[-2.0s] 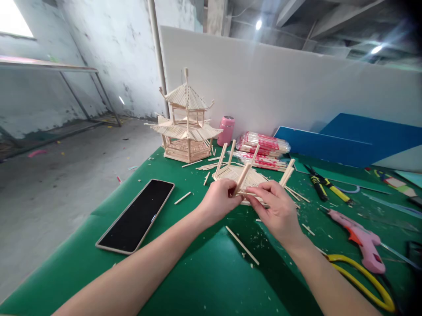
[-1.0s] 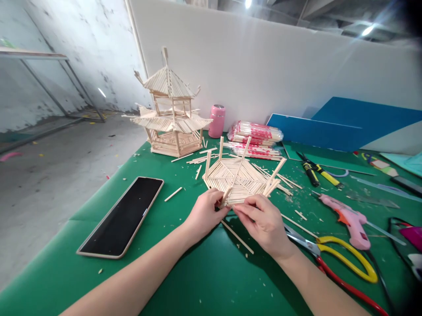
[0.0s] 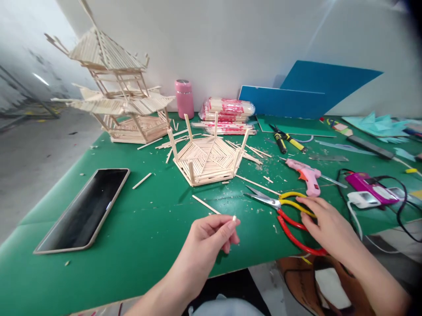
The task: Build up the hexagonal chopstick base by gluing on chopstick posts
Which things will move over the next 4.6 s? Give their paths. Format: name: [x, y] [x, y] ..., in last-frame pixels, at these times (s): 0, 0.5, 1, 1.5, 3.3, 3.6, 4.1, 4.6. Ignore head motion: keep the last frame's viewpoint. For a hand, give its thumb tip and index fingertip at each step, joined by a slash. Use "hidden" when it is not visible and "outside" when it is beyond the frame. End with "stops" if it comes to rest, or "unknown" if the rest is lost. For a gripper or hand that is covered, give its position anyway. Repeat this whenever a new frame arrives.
short chopstick piece: [234, 219] [230, 212] [229, 210] [227, 214] [217, 208] [227, 205] [247, 204] [237, 187]
scissors with red and yellow handles: [278, 205] [282, 211] [267, 227] [261, 228] [269, 207] stops
pink hot glue gun: [307, 174] [307, 174] [307, 174] [307, 174] [321, 165] [315, 172] [282, 181] [276, 178]
left hand: [241, 222]/[241, 235] [234, 213]/[237, 220] [229, 213]/[233, 214] [228, 219]/[233, 226] [215, 199]/[221, 205] [226, 196]/[230, 202] [245, 201]/[250, 208] [237, 189]/[240, 189]
right hand: [303, 210]/[296, 197] [303, 220]/[291, 209] [283, 255]/[272, 218] [280, 253]/[267, 219] [317, 179]/[321, 182] [305, 194]/[306, 195] [268, 207]/[264, 199] [264, 197]/[262, 202]

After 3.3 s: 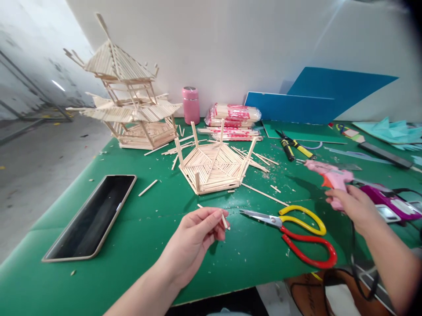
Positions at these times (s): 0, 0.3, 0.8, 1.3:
short chopstick piece: [224, 221] [234, 217] [256, 218] [246, 202]
pink hot glue gun: [333, 176] [329, 186] [293, 196] [287, 191]
left hand: [222, 211]/[229, 217] [234, 209]/[237, 215] [254, 215]/[260, 224] [247, 204]/[249, 203]
right hand: [329, 190]/[333, 193] [319, 209]/[319, 209] [279, 223]/[274, 214] [274, 211]/[272, 216]

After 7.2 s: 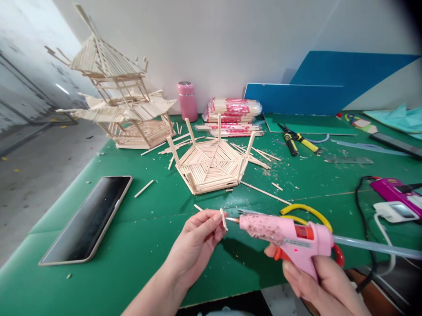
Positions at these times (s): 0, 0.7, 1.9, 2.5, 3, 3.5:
hexagonal chopstick base with posts: [212, 165] [212, 165] [222, 162] [219, 144] [209, 128] [208, 125]
short chopstick piece: [224, 219] [227, 192] hidden hidden [221, 121] [217, 119]
pink hot glue gun: [293, 239] [350, 199] [298, 196] [291, 160] [277, 136] [277, 133]
left hand: [222, 216]/[223, 218] [231, 196]/[236, 200] [227, 182]/[224, 189] [221, 150]/[218, 157] [209, 129]/[213, 140] [207, 126]/[211, 138]
right hand: [288, 262]/[275, 251] [335, 219]/[334, 219] [295, 215]/[285, 211] [285, 179]/[275, 171] [273, 152]/[262, 152] [271, 149]/[262, 153]

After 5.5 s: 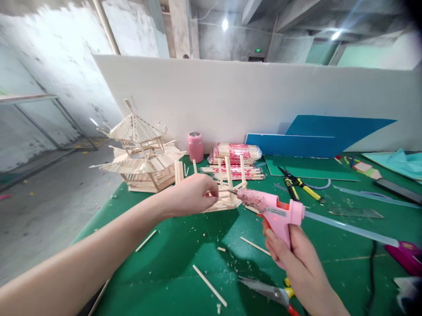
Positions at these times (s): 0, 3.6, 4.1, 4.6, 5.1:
pink hot glue gun: hidden hidden [314, 211] [321, 240] [322, 243]
left hand: [215, 199]/[216, 205] [214, 201]/[216, 208] [215, 205]/[215, 213] [216, 207]/[216, 213] [221, 208]/[219, 213]

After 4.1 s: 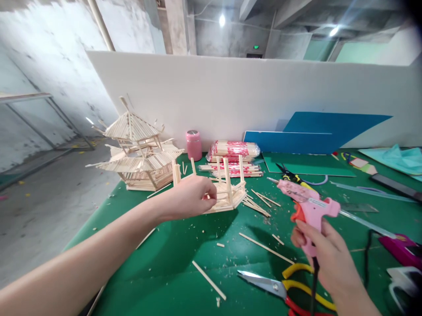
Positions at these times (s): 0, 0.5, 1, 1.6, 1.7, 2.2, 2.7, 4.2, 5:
hexagonal chopstick base with posts: [216, 194] [218, 195] [219, 197] [213, 200] [212, 200] [210, 205] [202, 206] [195, 204] [194, 203]
pink hot glue gun: [311, 206] [319, 235] [320, 239] stops
left hand: [214, 202]/[214, 210] [215, 204]/[215, 210] [220, 205]/[218, 210] [207, 208]/[205, 216] [205, 208]/[205, 215] [198, 209]/[202, 216] [189, 213]/[193, 223] [184, 217]/[188, 217] [182, 217]/[185, 215]
right hand: [298, 221]/[301, 225] [310, 239]/[315, 237] [243, 222]/[243, 220] [238, 201]/[226, 187] [237, 202]/[224, 186] [234, 218]/[226, 217] [223, 214]/[221, 210] [205, 222]/[203, 212] [203, 221]/[200, 216]

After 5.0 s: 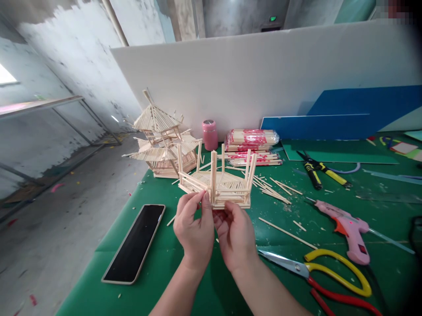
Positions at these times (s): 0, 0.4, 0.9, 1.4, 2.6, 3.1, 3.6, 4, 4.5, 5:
left hand: [207, 197]/[209, 195] [206, 197]/[208, 195] [208, 196]/[208, 196] [207, 197]/[207, 196] [207, 196]/[209, 197] [206, 197]/[208, 197] [207, 197]/[209, 196] [208, 196]/[209, 194] [207, 206]/[209, 201] [214, 200]/[216, 199]

